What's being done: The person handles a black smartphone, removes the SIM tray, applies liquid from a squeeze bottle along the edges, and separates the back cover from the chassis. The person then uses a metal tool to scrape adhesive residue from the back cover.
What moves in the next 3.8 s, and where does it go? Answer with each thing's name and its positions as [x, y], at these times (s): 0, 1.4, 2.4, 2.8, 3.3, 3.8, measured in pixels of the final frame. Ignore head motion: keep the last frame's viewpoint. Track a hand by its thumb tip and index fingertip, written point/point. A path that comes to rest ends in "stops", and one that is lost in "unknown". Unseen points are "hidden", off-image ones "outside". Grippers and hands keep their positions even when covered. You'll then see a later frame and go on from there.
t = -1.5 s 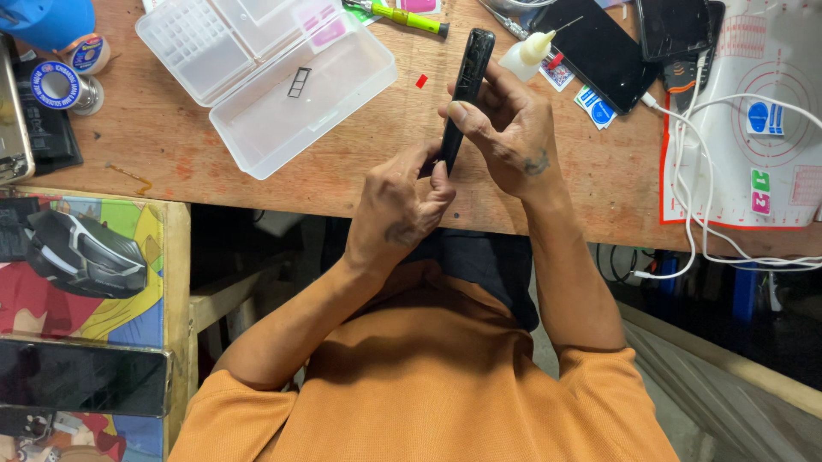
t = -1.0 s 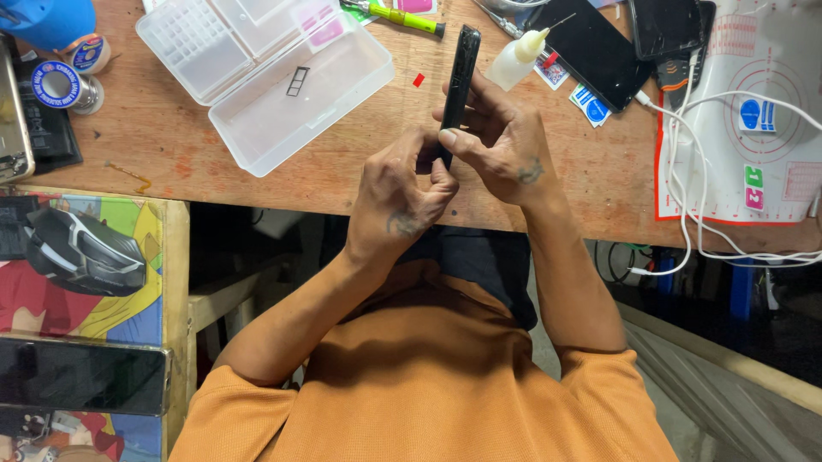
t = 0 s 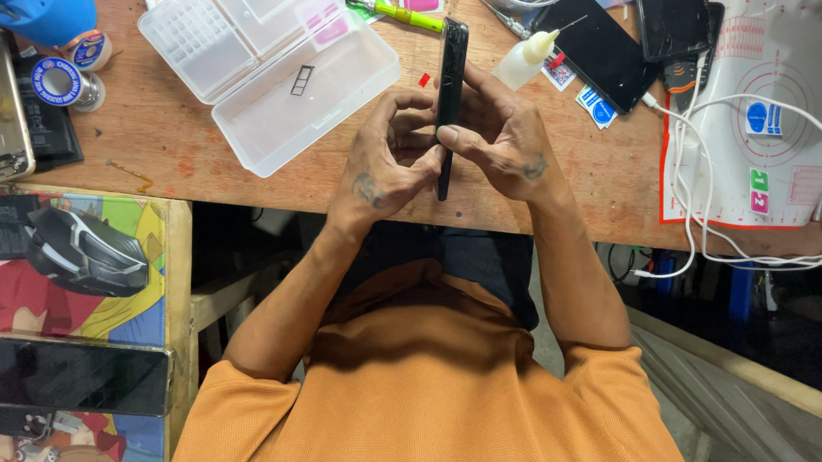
black smartphone chassis: [451, 108] [395, 65] [395, 66] [399, 67] [418, 83] [411, 82]
black phone back cover: [444, 107] [389, 67] [388, 69] [391, 68] [401, 78] [394, 78]
needle-tip squeeze bottle: [524, 60] [534, 188] [535, 193] [545, 183] [507, 65] [512, 59]
left hand: [444, 149]/[430, 104] [425, 119]/[394, 97] [423, 119]/[397, 99] [424, 118]/[396, 101] [438, 135]/[406, 115] [435, 137]/[403, 114]
right hand: [442, 135]/[452, 61] [525, 213]/[516, 158] [529, 218]/[518, 168] [533, 206]/[531, 162] [480, 81]/[519, 52] [518, 119]/[550, 83]

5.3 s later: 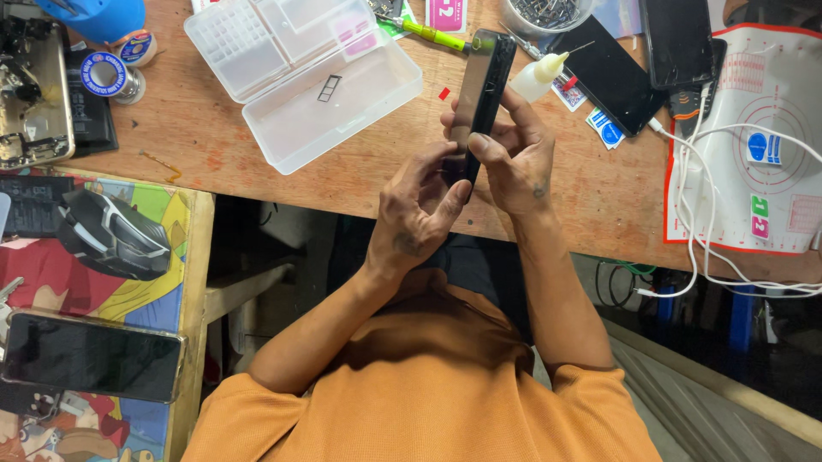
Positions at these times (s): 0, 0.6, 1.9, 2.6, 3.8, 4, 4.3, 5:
black smartphone chassis: [487, 108] [479, 114] [467, 116] [472, 125] [448, 146] [448, 154] [444, 172] [439, 181]
black phone back cover: [471, 104] [467, 110] [451, 112] [449, 117] [399, 112] [395, 109] [406, 113] [413, 123]
left hand: [470, 185]/[453, 145] [461, 182]/[454, 141] [447, 190]/[447, 130] [442, 185]/[441, 133] [383, 158]/[381, 199] [376, 152]/[376, 178] [383, 142]/[364, 136] [391, 141]/[386, 147]
right hand: [475, 138]/[485, 77] [469, 132]/[477, 83] [466, 132]/[462, 94] [478, 128]/[447, 124] [465, 162]/[442, 155] [463, 175]/[440, 170] [489, 202]/[486, 198] [473, 150]/[467, 151]

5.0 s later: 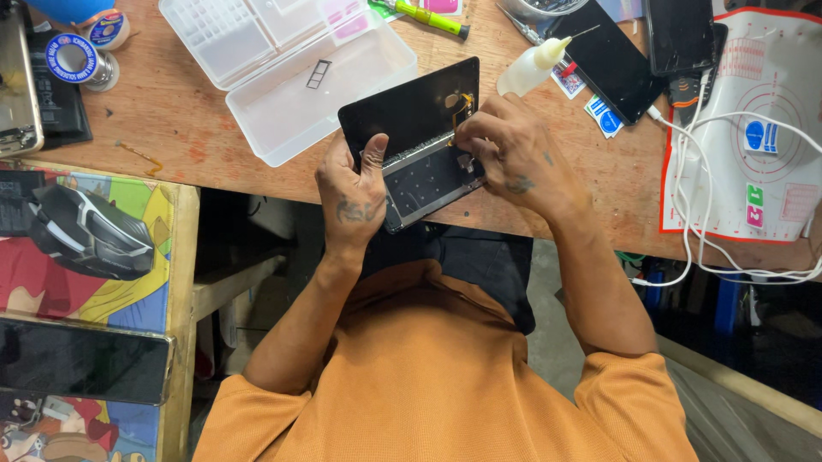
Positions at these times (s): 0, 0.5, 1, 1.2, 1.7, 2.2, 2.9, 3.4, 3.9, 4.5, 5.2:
black smartphone chassis: [437, 175] [437, 174] [450, 175] [448, 173] [469, 172] [500, 189] [518, 184] [529, 182] [557, 173] [537, 156] [515, 143]
black phone back cover: [410, 113] [410, 113] [420, 119] [417, 116] [417, 109] [434, 161] [434, 171] [430, 172] [397, 166] [427, 169] [419, 163]
left hand: [387, 132]/[381, 139] [387, 134]/[383, 147] [394, 136]/[382, 157] [392, 135]/[382, 146] [384, 141]/[384, 167] [427, 159]/[429, 166] [429, 157]/[422, 198] [422, 155]/[428, 194] [398, 151]/[403, 186] [427, 161]/[426, 151] [419, 158]/[418, 137]
right hand: [471, 142]/[465, 142] [462, 149]/[457, 142] [473, 149]/[467, 144] [478, 153]/[487, 145] [490, 170]/[502, 131] [506, 167]/[516, 121] [515, 155]/[532, 119] [525, 156]/[542, 119] [558, 151]/[577, 114] [484, 131]/[499, 95] [453, 166]/[495, 101]

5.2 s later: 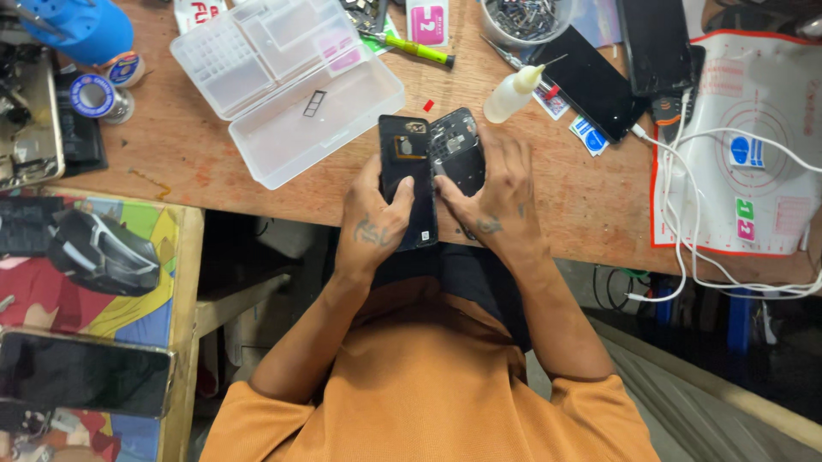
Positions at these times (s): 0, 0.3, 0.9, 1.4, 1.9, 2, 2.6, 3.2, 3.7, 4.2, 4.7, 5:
black smartphone chassis: [462, 164] [426, 175] [300, 243] [206, 339] [206, 339] [206, 339] [206, 339] [206, 339] [206, 339] [206, 339] [206, 339] [508, 151]
black phone back cover: [408, 181] [410, 170] [408, 165] [377, 158] [309, 185] [288, 199] [288, 184] [279, 176] [304, 176] [317, 169] [338, 156] [366, 153]
metal tweezers: hidden hidden hidden hidden hidden hidden outside outside [289, 14] [328, 11] [516, 134] [523, 156]
clear hinged plastic box: [288, 86] [288, 86] [288, 86] [288, 86] [288, 86] [288, 86] [177, 89] [192, 99] [236, 93] [245, 98] stops
left hand: [409, 176]/[407, 157] [411, 171]/[398, 141] [404, 167]/[395, 148] [373, 169]/[364, 144] [300, 193]/[292, 167] [280, 206]/[274, 184] [287, 193]/[280, 182] [280, 185]/[269, 172] [301, 177]/[295, 167] [311, 167]/[302, 155] [332, 156]/[318, 137] [364, 156]/[347, 133]
right hand: [443, 183]/[480, 121] [443, 175]/[478, 127] [441, 163]/[460, 125] [410, 153]/[420, 126] [364, 124]/[368, 57] [334, 122]/[329, 48] [308, 127]/[289, 117] [309, 32]/[297, 17] [309, 10]/[300, 7] [363, 21]/[369, 20] [493, 165]/[517, 134] [476, 202]/[524, 153]

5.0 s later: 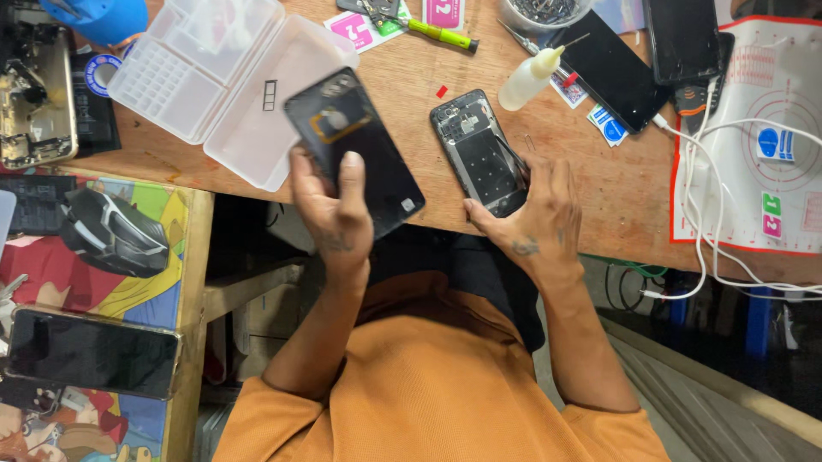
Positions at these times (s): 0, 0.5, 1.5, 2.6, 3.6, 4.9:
black smartphone chassis: [480, 153] [496, 137] stops
black phone back cover: [356, 151] [416, 158] [411, 150] [402, 136] [394, 136] [397, 131]
metal tweezers: [514, 159] [531, 143] [501, 215] [488, 213] [475, 193] [475, 195]
left hand: [353, 154]/[338, 130] [416, 161]/[379, 111] [407, 152]/[388, 135] [431, 154]/[418, 145] [429, 160]/[410, 151] [440, 162]/[421, 148]
right hand: [470, 204]/[520, 156] [487, 182]/[539, 148] [484, 210]/[486, 202] [498, 216]/[495, 205] [473, 203]/[467, 180] [471, 202]/[466, 174]

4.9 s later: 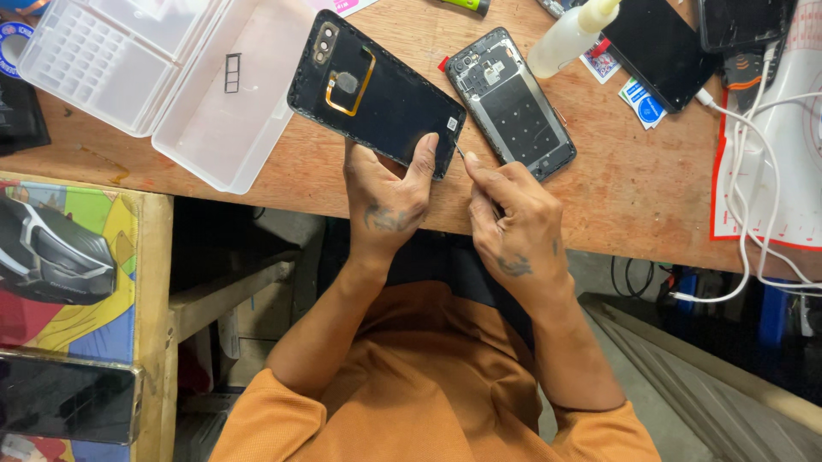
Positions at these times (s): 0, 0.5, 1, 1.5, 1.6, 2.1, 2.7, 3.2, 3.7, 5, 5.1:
metal tweezers: [485, 185] [493, 183] [494, 171] [493, 169] [492, 173] [491, 181] [487, 189] [495, 186] [477, 184] [479, 178] [480, 176]
left hand: [435, 136]/[409, 119] [428, 132]/[415, 122] [429, 133]/[414, 121] [427, 134]/[408, 125] [427, 134]/[406, 125] [424, 135]/[401, 118] [422, 134]/[399, 112] [416, 132]/[402, 115] [414, 126]/[409, 117] stops
right hand: [475, 187]/[469, 152] [488, 182]/[484, 149] [493, 175]/[482, 151] [486, 172]/[484, 145] [483, 174]/[486, 147] [479, 183]/[483, 156] [472, 191]/[480, 171] [482, 181]/[485, 165] [467, 184]/[466, 173] [471, 183]/[468, 163] [475, 178]/[468, 165]

